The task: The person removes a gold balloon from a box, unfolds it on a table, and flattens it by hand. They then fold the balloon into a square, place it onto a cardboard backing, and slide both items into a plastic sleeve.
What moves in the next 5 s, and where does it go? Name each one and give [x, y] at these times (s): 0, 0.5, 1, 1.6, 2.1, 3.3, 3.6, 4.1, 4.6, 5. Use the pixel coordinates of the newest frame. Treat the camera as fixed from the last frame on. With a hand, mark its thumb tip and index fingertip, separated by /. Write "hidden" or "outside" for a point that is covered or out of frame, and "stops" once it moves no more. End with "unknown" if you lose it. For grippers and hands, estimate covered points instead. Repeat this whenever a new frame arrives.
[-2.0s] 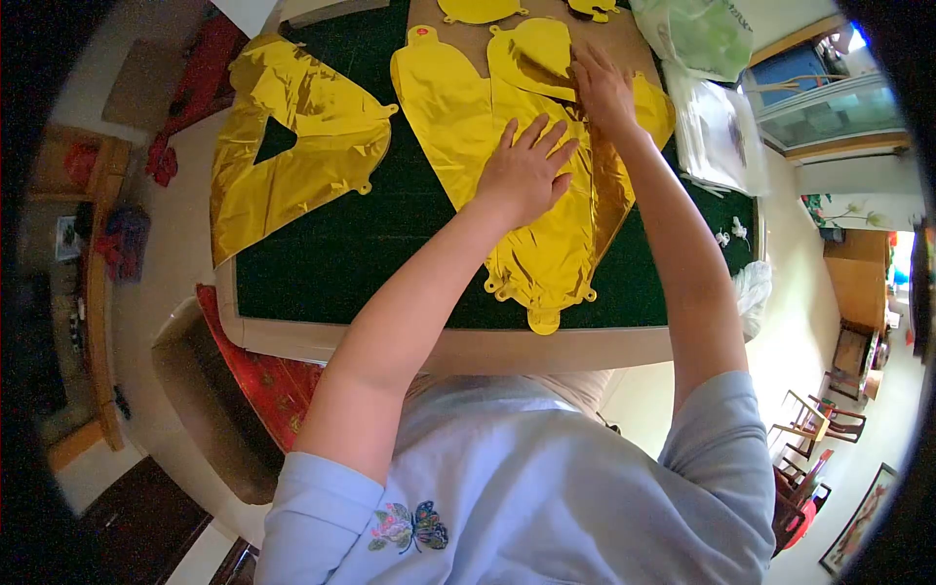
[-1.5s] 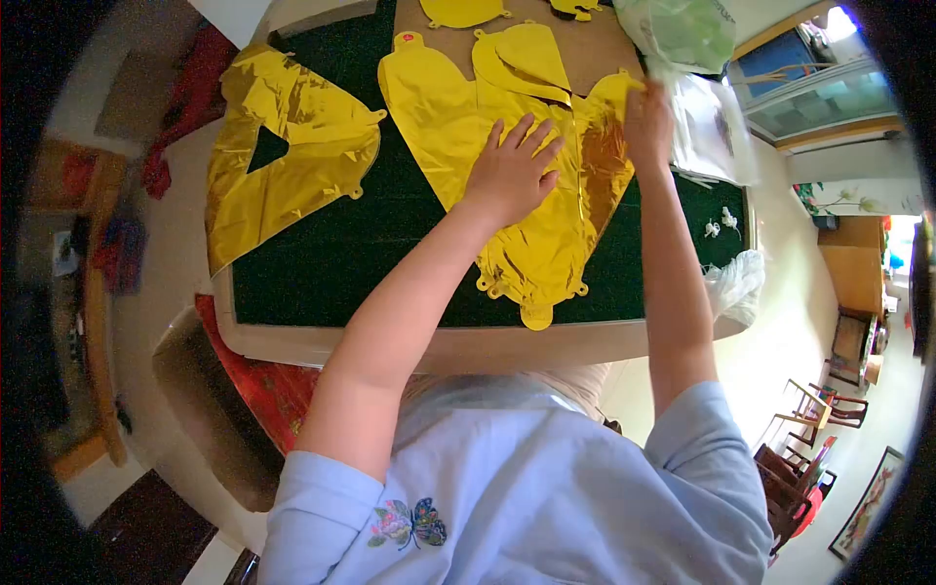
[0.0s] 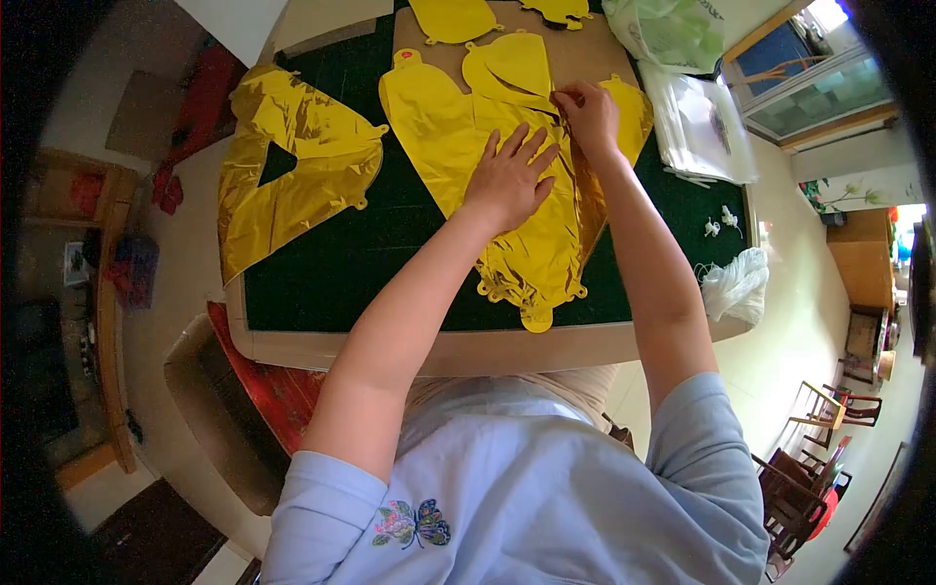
left hand: [549, 180]/[554, 144] [548, 180]/[553, 144] [548, 179]/[553, 144] [551, 180]/[548, 148] [547, 186]/[542, 156] [545, 182]/[543, 151] [518, 145]/[512, 127] [560, 157]/[565, 133] stops
right hand: [555, 93]/[556, 95] [542, 94]/[545, 70] [630, 140]/[646, 143] [586, 149]/[587, 121] [584, 156]/[580, 129] [577, 198]/[568, 169] [575, 201]/[564, 170] [574, 201]/[566, 171] [576, 245]/[572, 195] [587, 180]/[578, 152]

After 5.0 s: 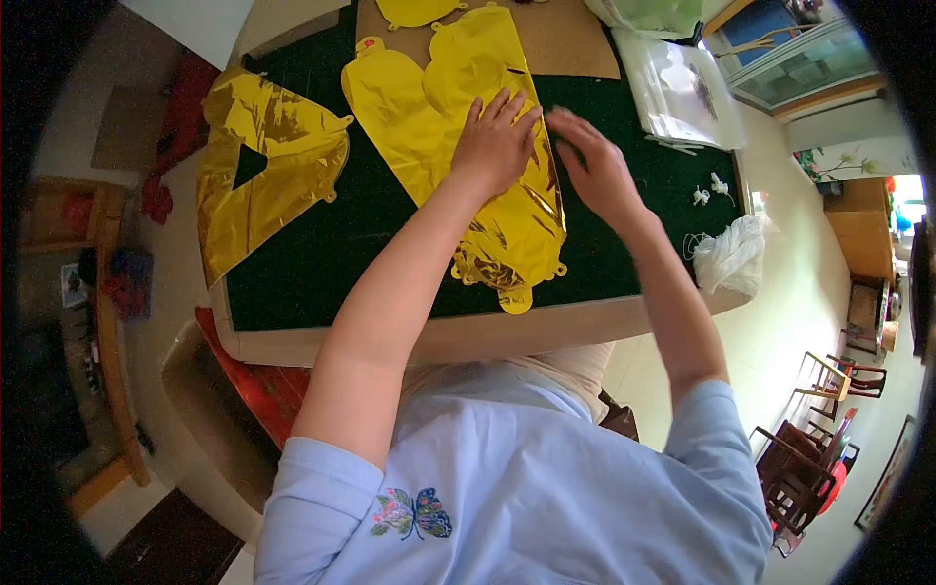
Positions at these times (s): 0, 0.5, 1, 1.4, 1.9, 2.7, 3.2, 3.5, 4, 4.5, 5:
left hand: [529, 133]/[534, 106] [521, 111]/[521, 73] [511, 55]/[513, 35] [469, 42]/[439, 28] [463, 67]/[427, 45] [491, 107]/[487, 87] [442, 35]/[431, 36] [467, 50]/[447, 43] [494, 79]/[487, 48] [493, 84]/[485, 55] [388, 126]/[370, 105]
right hand: [560, 152]/[549, 124] [524, 105]/[520, 76] [527, 103]/[521, 77] [509, 101]/[521, 77] [499, 106]/[520, 81] [509, 102]/[505, 79] [511, 101]/[505, 79] [508, 102]/[504, 79] [509, 101]/[505, 79] [506, 78]/[501, 51] [501, 80]/[496, 56]

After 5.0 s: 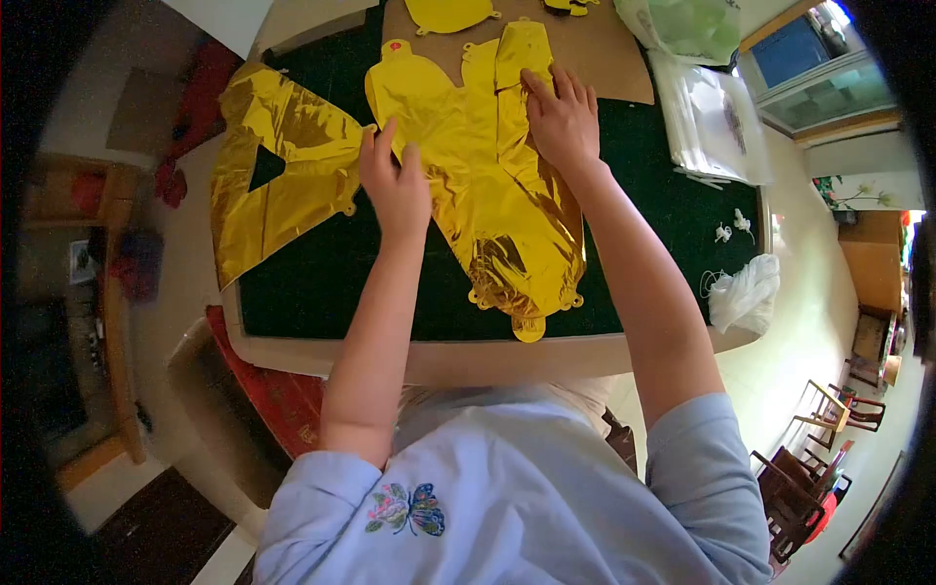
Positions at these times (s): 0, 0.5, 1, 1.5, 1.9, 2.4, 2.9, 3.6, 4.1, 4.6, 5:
gold crown-shaped foil balloon: [500, 175] [499, 177] [520, 176] [525, 175] [525, 176] [524, 174] [525, 176] [525, 178] [526, 191] stops
left hand: [413, 141]/[394, 117] [444, 141]/[427, 117] [493, 144]/[480, 119] [498, 140]/[497, 102] [513, 142]/[502, 104] [513, 143]/[502, 106] [503, 113]/[498, 83] [508, 227]/[478, 226] [491, 292]/[473, 294] [478, 286]/[477, 279] [478, 255]/[487, 233]
right hand: [533, 99]/[529, 72] [532, 98]/[529, 71] [531, 97]/[529, 69] [533, 106]/[540, 74] [537, 103]/[540, 72] [523, 96]/[523, 69] [514, 107]/[511, 78] stops

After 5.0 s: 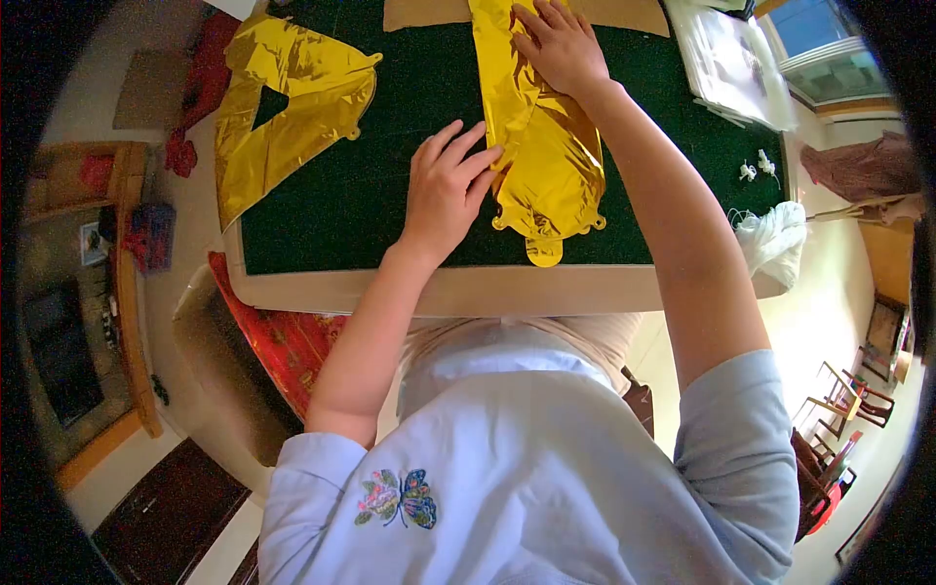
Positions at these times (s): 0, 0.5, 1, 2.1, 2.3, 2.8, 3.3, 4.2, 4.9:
gold crown-shaped foil balloon: [538, 105] [538, 103] [539, 106] [536, 99] [536, 95] [534, 90] [535, 92] [530, 85] [527, 78]
left hand: [488, 173]/[497, 149] [491, 223]/[499, 200] [484, 74]/[484, 39] [515, 97]/[508, 52] [515, 92]/[506, 51] [514, 91]/[504, 50] [512, 63]/[491, 20] [525, 121]/[531, 82] [526, 122]/[531, 80]
right hand: [520, 36]/[526, 6] [517, 34]/[526, 3] [517, 37]/[520, 5] [516, 37]/[519, 5] [521, 34]/[518, 5] [539, 12]/outside [539, 12]/outside [573, 40]/[569, 24] outside

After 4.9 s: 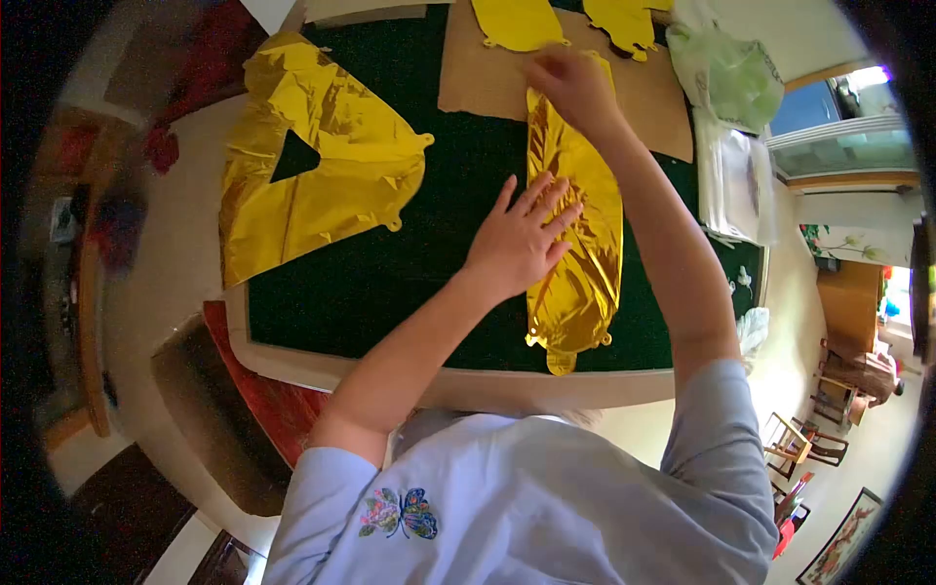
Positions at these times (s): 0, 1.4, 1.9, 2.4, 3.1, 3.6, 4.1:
gold crown-shaped foil balloon: [575, 205] [576, 227] [580, 238] stops
left hand: [563, 245]/[577, 205] [561, 248]/[559, 196] [535, 236]/[548, 200] [530, 235]/[547, 203] [547, 258]/[555, 223] unknown
right hand: [528, 68]/[535, 68] [583, 246]/[581, 210] [586, 245]/[586, 208] [581, 246]/[573, 212] [628, 218]/[633, 187] [558, 338]/[541, 314] [628, 204]/[628, 184]

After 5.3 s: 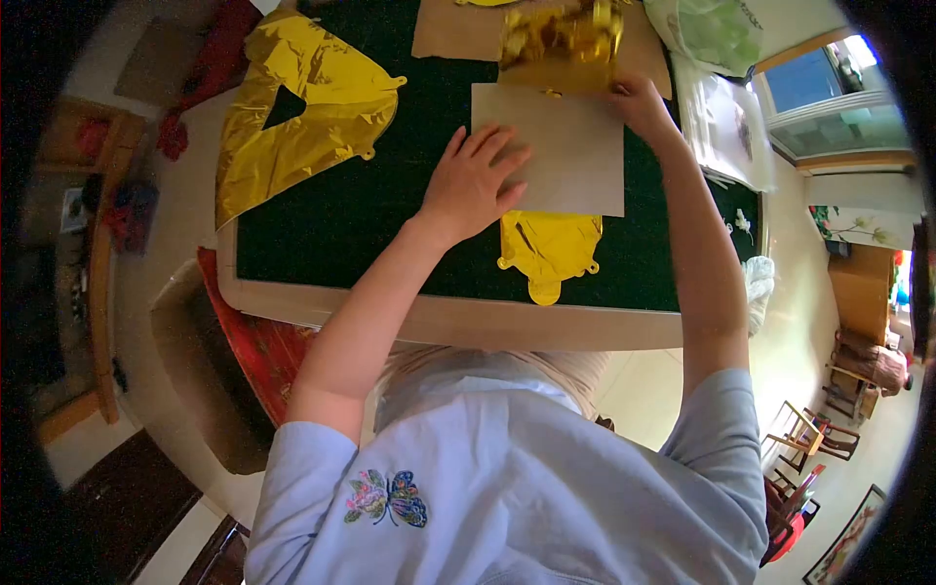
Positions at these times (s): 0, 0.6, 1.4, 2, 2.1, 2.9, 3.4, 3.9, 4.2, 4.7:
gold crown-shaped foil balloon: [553, 154] [550, 181] [553, 182] [553, 187] [553, 188] [551, 187] [556, 188] [555, 188] [560, 146] [559, 142]
cardboard backing card with hang slot: [548, 149] [545, 149] [545, 152] [545, 152] [545, 152] [545, 152] [546, 152] [673, 206] [572, 260] [549, 257]
left hand: [516, 186]/[525, 149] [519, 185]/[517, 151] [532, 142]/[531, 103] [535, 140]/[538, 107] [535, 139]/[538, 106] unknown
right hand: [596, 92]/[589, 85] [563, 132]/[537, 110] [601, 125]/[597, 111] [588, 143]/[596, 145] [589, 142]/[594, 141] [588, 191]/[615, 172] [614, 168]/[628, 167] [726, 235]/[729, 236] [653, 268]/[657, 270] [584, 162]/[608, 156]

